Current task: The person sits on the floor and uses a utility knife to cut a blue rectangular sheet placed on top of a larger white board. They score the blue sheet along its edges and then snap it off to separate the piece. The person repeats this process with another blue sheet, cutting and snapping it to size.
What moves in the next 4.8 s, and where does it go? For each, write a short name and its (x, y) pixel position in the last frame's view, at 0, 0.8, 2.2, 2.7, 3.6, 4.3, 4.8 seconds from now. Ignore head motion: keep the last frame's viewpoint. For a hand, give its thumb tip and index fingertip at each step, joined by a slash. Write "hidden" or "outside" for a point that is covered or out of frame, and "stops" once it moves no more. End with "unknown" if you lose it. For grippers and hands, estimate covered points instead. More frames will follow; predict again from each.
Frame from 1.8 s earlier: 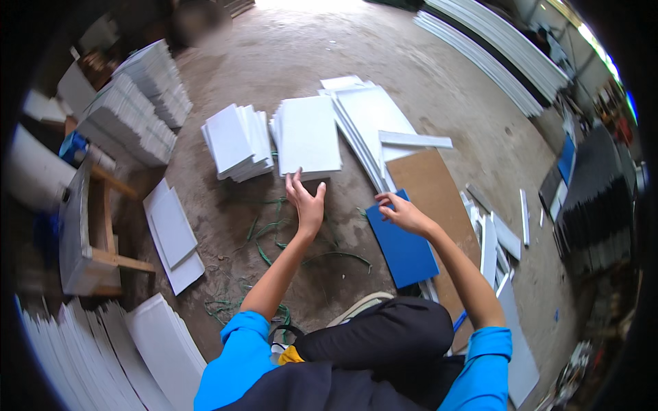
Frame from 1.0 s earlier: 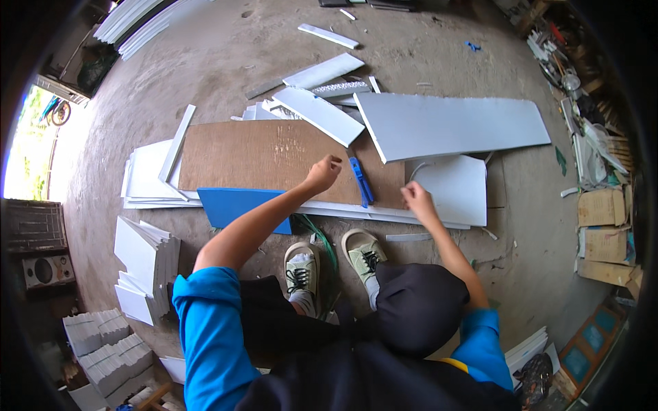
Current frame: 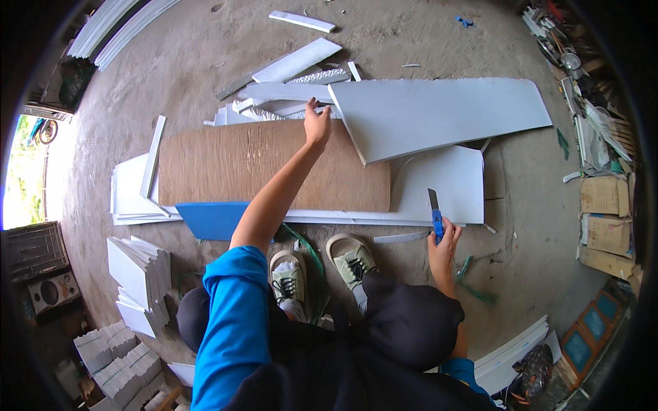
blue rectangular board: (221, 220) (221, 220) (192, 201) (283, 172) (293, 168) (299, 168) (300, 168)
blue utility knife: (437, 220) (506, 184) (385, 144) (372, 138) stops
long white foam board: (440, 113) (405, 101) (365, 126) stops
white foam offcut strip: (288, 92) hidden (304, 92) stops
left hand: (326, 107)/(312, 99) (259, 125)/(255, 102) (203, 161)/(191, 159) (279, 135)/(266, 127) (246, 196)/(244, 182) (254, 198)/(246, 176) (257, 197)/(247, 166)
right hand: (435, 233)/(445, 217) (495, 190)/(511, 179) (393, 155)/(400, 138) (365, 163)/(367, 146) (363, 153)/(369, 131) (368, 157)/(372, 135) (369, 158)/(375, 134)

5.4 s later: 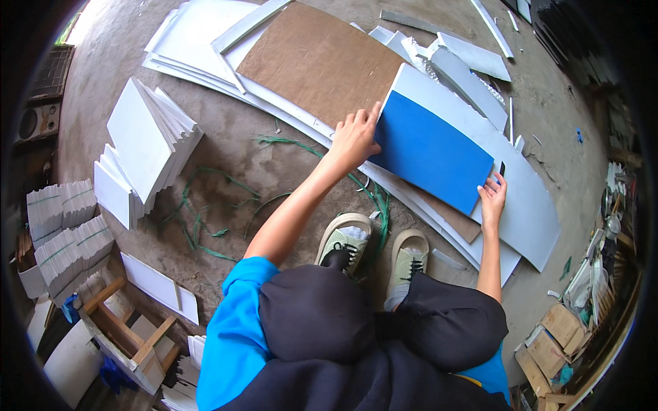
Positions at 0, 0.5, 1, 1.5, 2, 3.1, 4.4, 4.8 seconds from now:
blue utility knife: (502, 171) (502, 171) (502, 171) (502, 171) (493, 189) (484, 174) (457, 222) (451, 221)
left hand: (370, 147)/(378, 105) (380, 168)/(380, 143) (374, 167)/(402, 142) (471, 178)/(473, 166) (468, 179)/(468, 168) (470, 177)/(485, 159) (471, 174)/(487, 159) unknown
right hand: (479, 187)/(496, 173) (473, 183)/(490, 168) (466, 178)/(484, 165) (465, 179)/(481, 167) (484, 195)/(499, 189) (474, 183)/(484, 176) (451, 221)/(452, 222) (444, 223)/(449, 220)

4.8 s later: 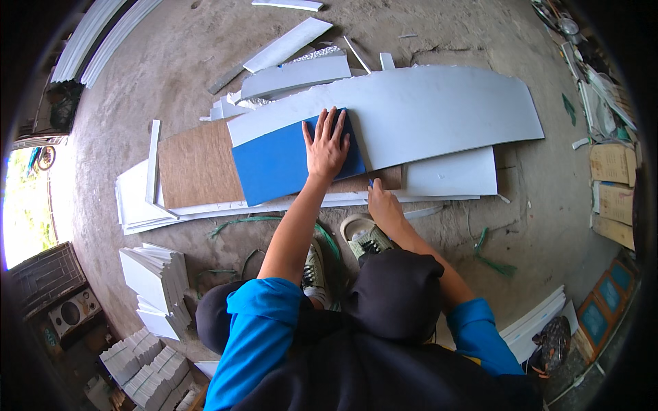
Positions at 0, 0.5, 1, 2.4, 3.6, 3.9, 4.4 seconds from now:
blue utility knife: (371, 185) (376, 158) (352, 119) (375, 185) (351, 118) (371, 169) (380, 192)
right hand: (369, 191)/(376, 184) (372, 162)/(379, 164) (351, 123)/(359, 118) (375, 191)/(380, 187) (351, 124)/(356, 121) (358, 141)/(360, 140) (381, 193)/(386, 192)

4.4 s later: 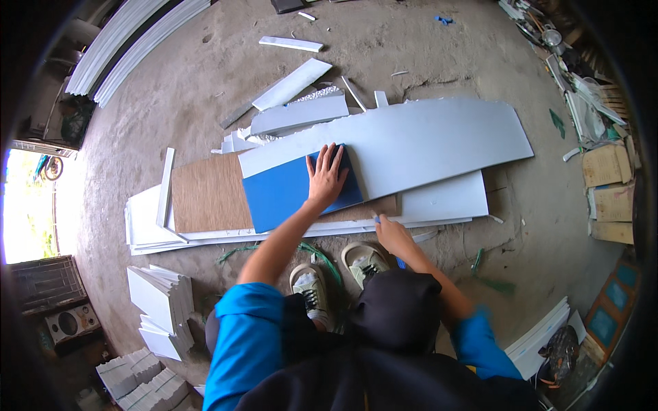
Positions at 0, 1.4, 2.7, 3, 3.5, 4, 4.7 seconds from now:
blue rectangular board: (300, 189) (299, 162) (304, 186) (304, 187) (304, 186) (303, 188) (297, 187)
blue utility knife: (378, 221) (375, 118) (377, 193) (375, 194) (377, 193) (377, 193) (346, 152)
left hand: (346, 172)/(343, 148) (269, 189)/(240, 177) (267, 222)/(241, 206) (266, 222)/(240, 207) (266, 222)/(241, 206) (261, 211)/(236, 202) (330, 140)/(326, 144)
right hand: (380, 222)/(385, 221) (369, 112)/(371, 111) (375, 188)/(365, 187) (374, 189)/(368, 192) (376, 187)/(366, 187) (376, 187)/(366, 187) (348, 160)/(355, 148)

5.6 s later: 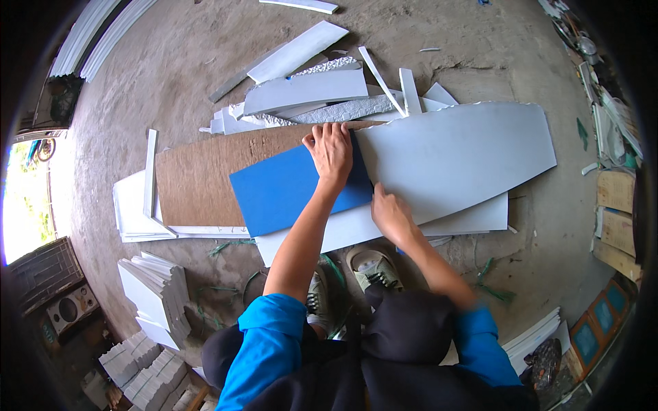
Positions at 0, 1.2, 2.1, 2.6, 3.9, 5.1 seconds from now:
blue rectangular board: (298, 185) (298, 186) (299, 184) (299, 186) (298, 183) (259, 175)
blue utility knife: (374, 191) (361, 153) (362, 146) (361, 144) (356, 138) (385, 141)
left hand: (345, 127)/(340, 130) (344, 125)/(340, 129) (341, 123)/(340, 132) (342, 123)/(340, 132) (338, 120)/(336, 134) (328, 182)/(323, 146)
right hand: (375, 197)/(381, 187) (363, 156)/(369, 157) (363, 151)/(371, 149) (361, 150)/(368, 150) (358, 149)/(363, 146) (383, 143)/(385, 142)

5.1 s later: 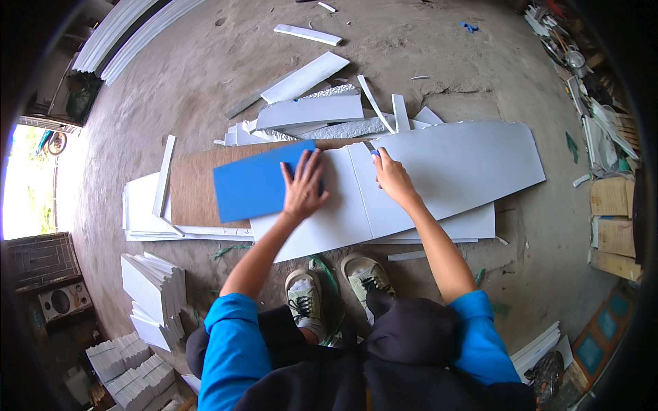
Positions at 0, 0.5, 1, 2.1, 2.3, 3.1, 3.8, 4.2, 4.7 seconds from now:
blue rectangular board: (265, 181) (219, 164) stops
blue utility knife: (376, 156) (388, 164) (426, 175) (436, 177) (428, 189) (417, 194) (417, 190) (409, 197) (395, 184)
long white foam board: (401, 183) (401, 183) (406, 191) (414, 141) (412, 148) (410, 150) (409, 155) (409, 161) (412, 162)
left hand: (326, 193)/(323, 160) (315, 167)/(311, 144) (360, 176)/(345, 152) (388, 172)/(382, 145) (383, 174)/(373, 148) (379, 175)/(374, 151) (379, 179)/(374, 157) (378, 180)/(373, 161) (377, 186)/(371, 165)
right hand: (374, 158)/(377, 158) (380, 156)/(382, 154) (423, 186)/(429, 161) (436, 196)/(442, 191) (429, 206)/(436, 199) (420, 212)/(430, 208) (420, 206)/(433, 198) (412, 212)/(424, 205) (403, 203)/(408, 198)

